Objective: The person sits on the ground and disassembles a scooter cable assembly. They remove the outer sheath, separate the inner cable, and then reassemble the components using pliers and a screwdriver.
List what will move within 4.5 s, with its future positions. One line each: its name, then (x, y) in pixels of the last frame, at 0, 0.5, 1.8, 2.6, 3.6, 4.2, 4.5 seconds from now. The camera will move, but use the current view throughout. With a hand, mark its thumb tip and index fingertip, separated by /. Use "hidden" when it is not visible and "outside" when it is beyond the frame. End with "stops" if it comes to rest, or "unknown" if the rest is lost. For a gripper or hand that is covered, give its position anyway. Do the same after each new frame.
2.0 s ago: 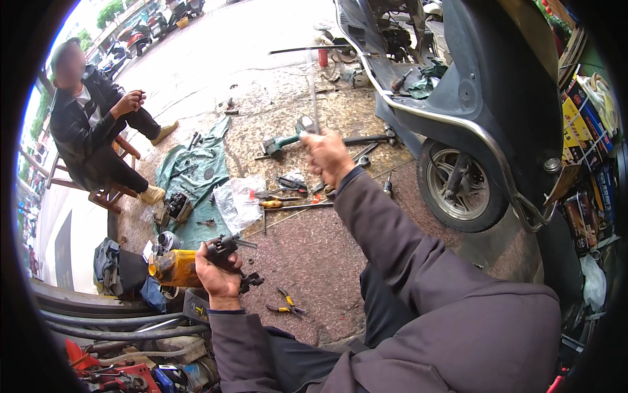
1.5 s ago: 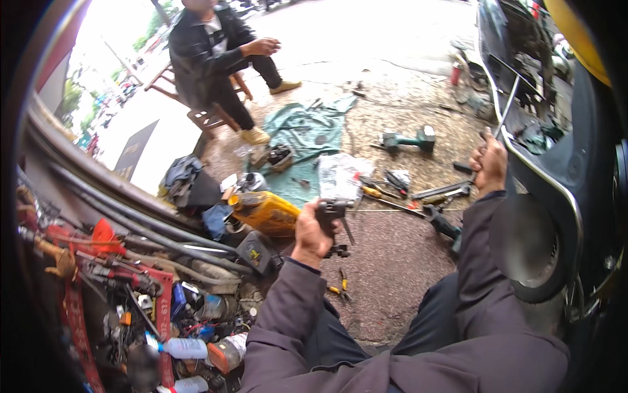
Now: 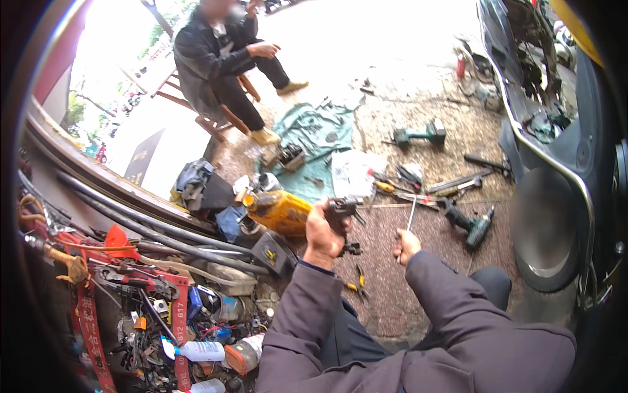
T-handle socket wrench: (409, 222) (408, 241) stops
right hand: (399, 229)/(398, 235) (398, 211)/(400, 214) (396, 202)/(381, 182) (510, 76)/(511, 77) unknown

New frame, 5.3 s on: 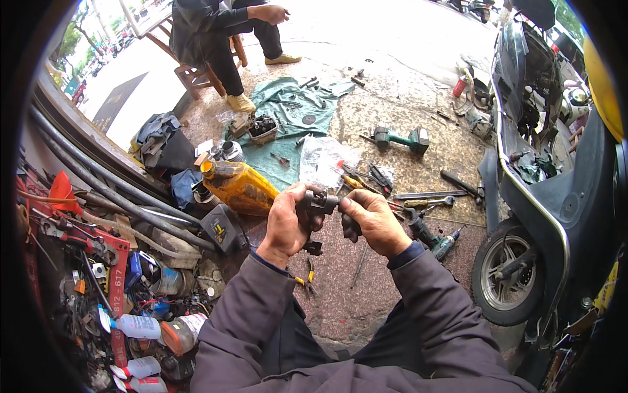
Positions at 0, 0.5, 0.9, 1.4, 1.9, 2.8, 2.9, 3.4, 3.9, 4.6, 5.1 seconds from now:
black metal chain breaker tool: (317, 208) (323, 215) (317, 226) (321, 209) (326, 229) (340, 235) (339, 235) (325, 225) (346, 247) (350, 260) (326, 162)
thin metal timing chain: hidden hidden (346, 225) (348, 213) (356, 199) (363, 209) (365, 206) (389, 153) (392, 184) (420, 222) (451, 156)
left hand: (299, 185)/(316, 191) (308, 191)/(325, 197) (311, 194)/(328, 197) (304, 186)/(319, 188) (325, 192)/(334, 190) (348, 212)/(351, 202) (345, 209)/(348, 200) (326, 197)/(331, 192) (361, 223)/(360, 191) (362, 253)/(357, 247) (341, 159)/(340, 158)
right hand: (344, 200)/(340, 211) (345, 212)/(332, 194) (345, 206)/(339, 203) (360, 187)/(357, 185) (359, 190)/(355, 191) (368, 189)/(364, 183) (373, 175)/(369, 172) (433, 68)/(425, 74) (439, 74)/(416, 70) (474, 169)/(468, 177) unknown

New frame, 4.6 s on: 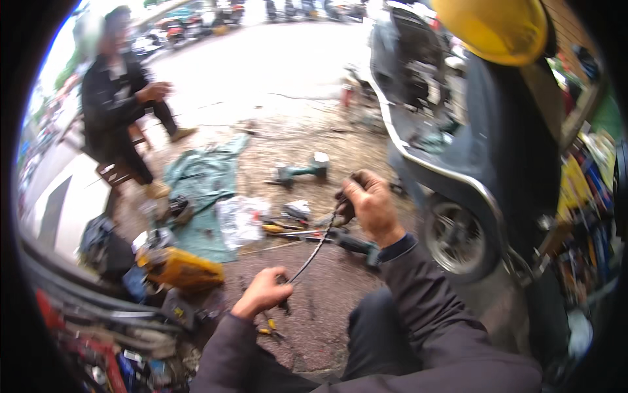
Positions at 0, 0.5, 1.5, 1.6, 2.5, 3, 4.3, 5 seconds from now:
black metal chain breaker tool: (284, 298) (225, 226) (209, 258) (208, 258) (214, 261) (211, 264) (208, 260) (202, 263)
thin metal timing chain: (321, 244) (285, 192) (267, 261) (267, 261) (243, 248) (289, 251) (233, 252) (277, 253)
left hand: (290, 288)/(285, 284) (235, 218)/(236, 217) (194, 241)/(195, 234) (194, 241)/(195, 233) (190, 239)/(205, 229) (189, 241)/(206, 229) (191, 241)/(201, 231) (176, 246)/(189, 242)
right hand: (343, 179)/(341, 188) (469, 61)/(447, 51) (320, 207)/(321, 204) (318, 209)/(319, 205) (249, 230)/(250, 239) (338, 167)/(330, 175) (258, 263)/(261, 262) (269, 242)/(272, 244)

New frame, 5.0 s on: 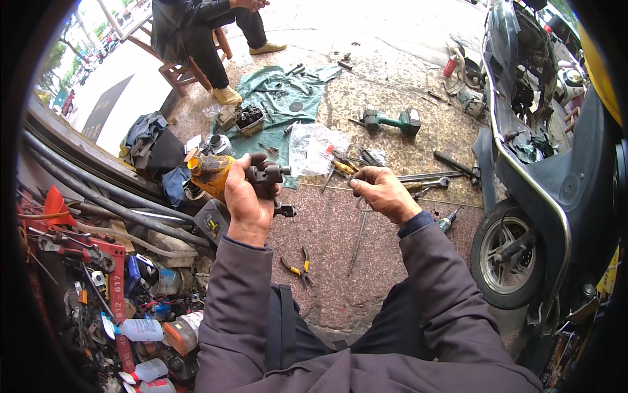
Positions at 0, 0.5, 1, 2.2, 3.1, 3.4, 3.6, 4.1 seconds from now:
black metal chain breaker tool: (268, 184) (247, 194) (236, 197) (287, 197) (268, 185) (245, 179) (242, 178) (236, 149)
thin metal timing chain: (359, 199) (333, 195) (274, 149) (259, 150) (259, 150) (259, 150) (259, 150) hidden
left hand: (242, 157)/(259, 157) (222, 178)/(233, 175) (217, 181)/(226, 180) (274, 177)/(280, 181) (233, 166)/(251, 162) (206, 169)/(224, 158) (202, 173)/(218, 157) (188, 151)/(206, 135)
right hand: (351, 183)/(352, 187) (329, 180)/(332, 185) (268, 130)/(279, 118) (305, 185)/(305, 184) (303, 192)/(305, 180) (285, 220)/(278, 195) (284, 215)/(282, 191) (294, 190)/(293, 161)

